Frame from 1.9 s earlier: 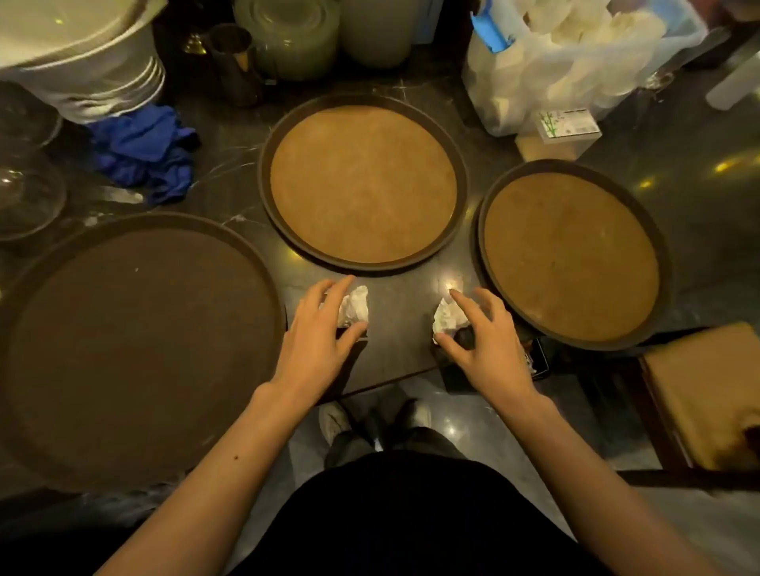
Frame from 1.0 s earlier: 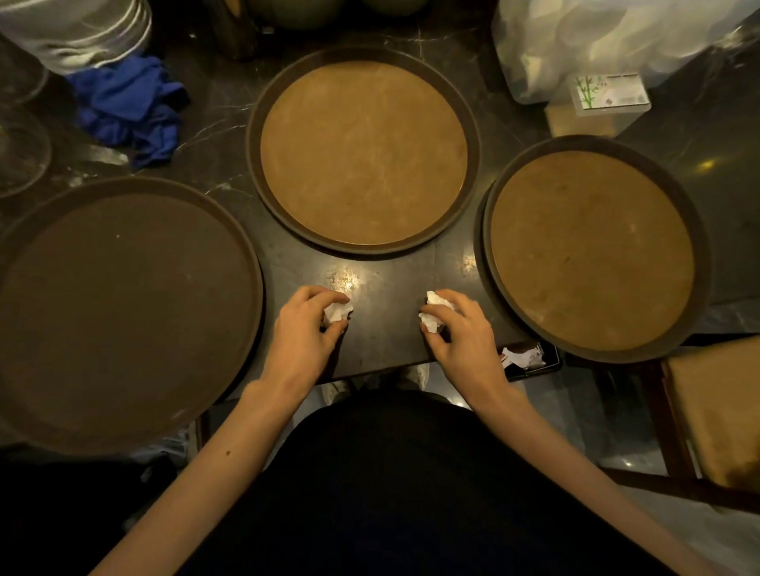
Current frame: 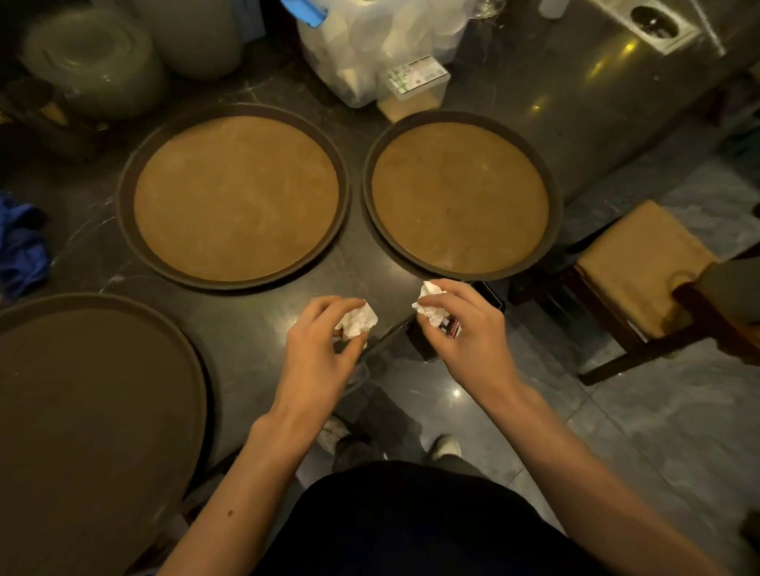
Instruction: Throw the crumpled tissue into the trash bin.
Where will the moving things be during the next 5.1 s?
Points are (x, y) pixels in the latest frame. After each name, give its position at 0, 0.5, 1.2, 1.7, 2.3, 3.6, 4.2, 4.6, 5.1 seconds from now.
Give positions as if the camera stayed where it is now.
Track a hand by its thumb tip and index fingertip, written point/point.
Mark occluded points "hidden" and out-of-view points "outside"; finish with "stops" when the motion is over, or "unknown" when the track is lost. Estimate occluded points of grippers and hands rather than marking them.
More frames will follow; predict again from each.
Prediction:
crumpled white tissue: (357, 319) (563, 378) (683, 398) (599, 355) (578, 347) (461, 323) (446, 331) stops
crumpled white tissue: (432, 305) (644, 378) outside (696, 369) (648, 349) (516, 318) (475, 312) (472, 307) (469, 306)
left hand: (367, 335)/(368, 303) (591, 406)/(612, 372) (739, 437)/(756, 400) (643, 374)/(649, 342) (630, 350)/(631, 326) (489, 314)/(478, 308) (471, 319)/(462, 314) stops
right hand: (428, 320)/(424, 305) (645, 396)/(656, 374) outside (706, 381)/(728, 356) (670, 352)/(677, 328) (525, 314)/(527, 306) (486, 309)/(488, 300) (490, 311)/(489, 301) (491, 316)/(488, 307)

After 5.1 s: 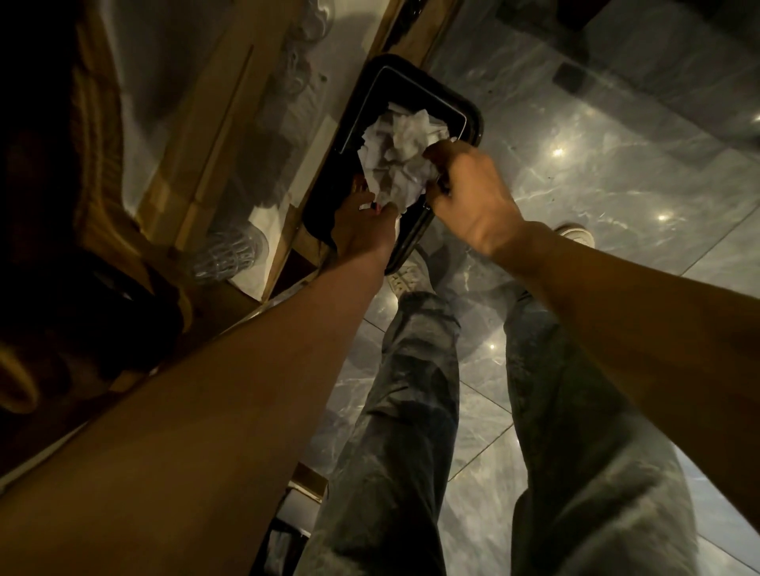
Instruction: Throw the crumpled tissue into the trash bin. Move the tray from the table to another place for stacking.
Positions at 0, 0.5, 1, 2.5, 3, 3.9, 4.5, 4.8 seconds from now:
crumpled white tissue: (392, 207) (395, 187) (395, 187) (395, 187) (395, 187) hidden hidden hidden
left hand: (389, 206)/(373, 197) (412, 208)/(398, 200) (565, 561)/(479, 416) unknown
right hand: (430, 182)/(424, 151) (475, 185)/(469, 157) outside/(753, 361) unknown

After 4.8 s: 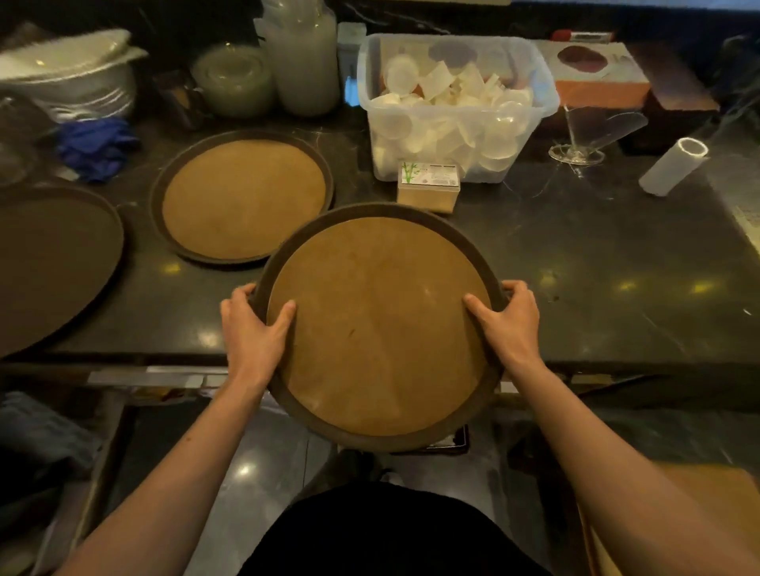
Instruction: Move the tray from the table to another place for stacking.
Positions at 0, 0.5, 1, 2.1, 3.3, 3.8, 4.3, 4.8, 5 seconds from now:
round tray with tan-brown liner: (379, 325) (247, 385) outside outside (13, 276) (2, 275) outside stops
left hand: (293, 300)/(257, 286) (101, 406)/(44, 405) outside outside outside outside outside (70, 205)/(66, 186) (143, 201)/(132, 179)
right hand: (465, 294)/(495, 283) (320, 314)/(348, 290) (91, 364)/(137, 328) (74, 249)/(110, 227) (85, 231)/(127, 212) (83, 232)/(128, 208) (93, 233)/(117, 206) (172, 201)/(192, 173) (230, 186)/(248, 158)

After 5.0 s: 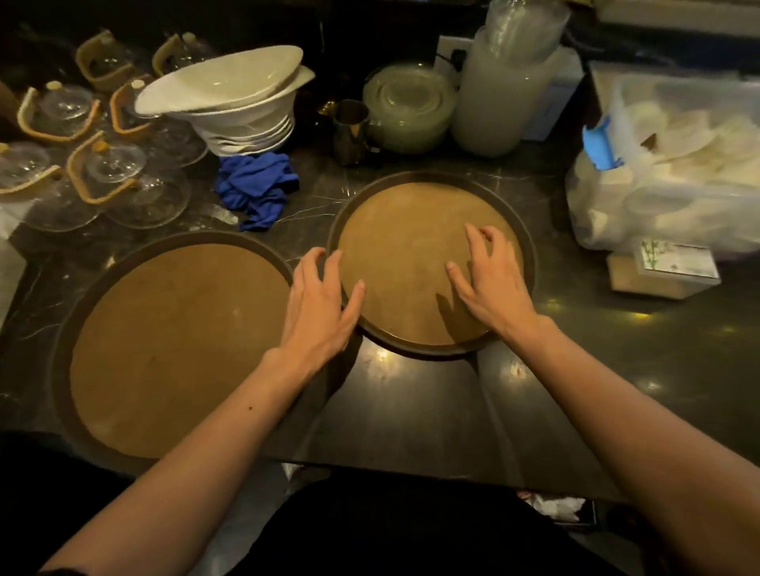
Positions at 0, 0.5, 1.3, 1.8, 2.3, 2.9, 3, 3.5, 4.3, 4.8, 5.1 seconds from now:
round tray with light tan liner: (430, 264) (430, 264) (433, 272) (415, 282) (309, 351) (181, 392) (178, 381) (189, 355) stops
left hand: (362, 283)/(341, 250) (381, 259)/(355, 230) (379, 256)/(325, 228) (345, 265)/(278, 230) (209, 356)/(129, 332) (68, 397)/outside (69, 388)/(0, 370) (83, 373)/(26, 348) (56, 394)/(46, 348) (68, 382)/(33, 353) (74, 370)/(38, 356)
right hand: (451, 263)/(470, 227) (495, 246)/(522, 210) (500, 246)/(529, 225) (497, 250)/(533, 216) (383, 303)/(419, 260) (260, 336)/(303, 299) (259, 327)/(297, 292) (263, 307)/(299, 272) (279, 297)/(302, 275) (282, 294)/(304, 270) (281, 294)/(304, 281)

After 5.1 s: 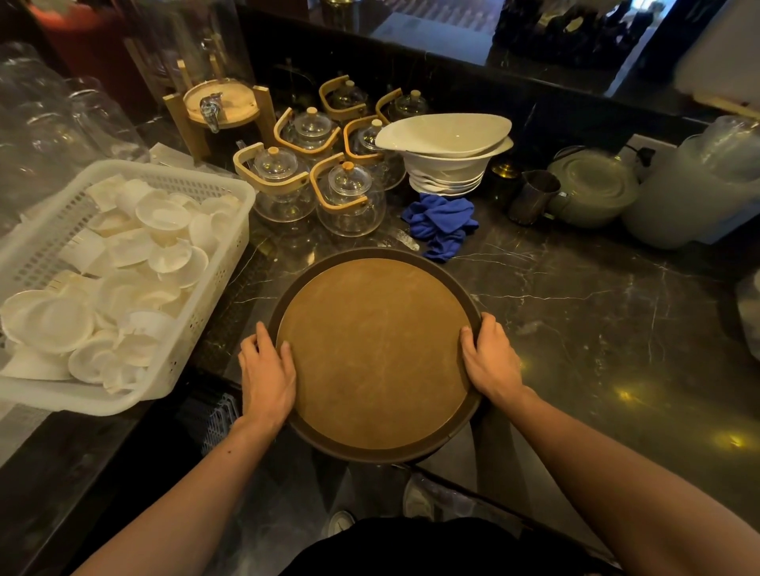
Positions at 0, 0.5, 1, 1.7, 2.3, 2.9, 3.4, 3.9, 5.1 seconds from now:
round tray with light tan liner: (374, 354) (375, 352) (376, 359) (376, 407) (377, 523) hidden hidden hidden hidden
left hand: (286, 342)/(258, 322) (286, 338)/(261, 325) (284, 338)/(263, 351) (252, 380)/(223, 385) outside unknown
right hand: (464, 325)/(478, 318) (467, 322)/(478, 331) (470, 332)/(483, 348) (511, 362)/(509, 386) (507, 363)/(508, 374) outside unknown

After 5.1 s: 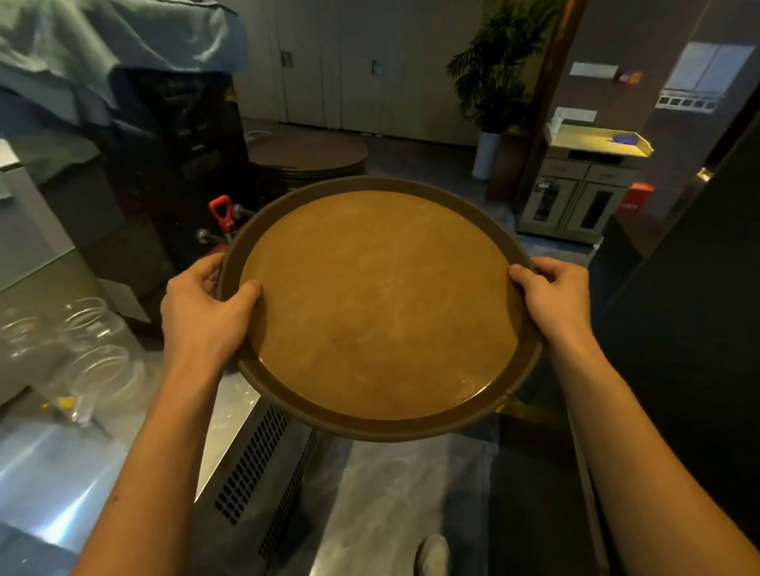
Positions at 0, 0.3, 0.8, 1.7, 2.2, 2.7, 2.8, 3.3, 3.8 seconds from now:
round tray with light tan liner: (380, 305) (414, 243) (414, 187) (348, 161) (322, 153) (314, 156) (313, 156) (314, 153) (312, 144)
left hand: (260, 275)/(229, 242) (326, 217)/(301, 196) (353, 169)/(331, 165) (305, 152)/(289, 156) (293, 140)/(272, 156) (286, 147)/(269, 157) (284, 148)/(267, 156) (281, 155)/(266, 157) (291, 150)/(275, 156)
right hand: (512, 263)/(503, 268) (508, 204)/(501, 207) (476, 160)/(471, 166) (377, 136)/(375, 143) (340, 131)/(337, 135) (334, 136)/(332, 140) (335, 135)/(332, 140) (340, 130)/(336, 128) (363, 139)/(357, 136)

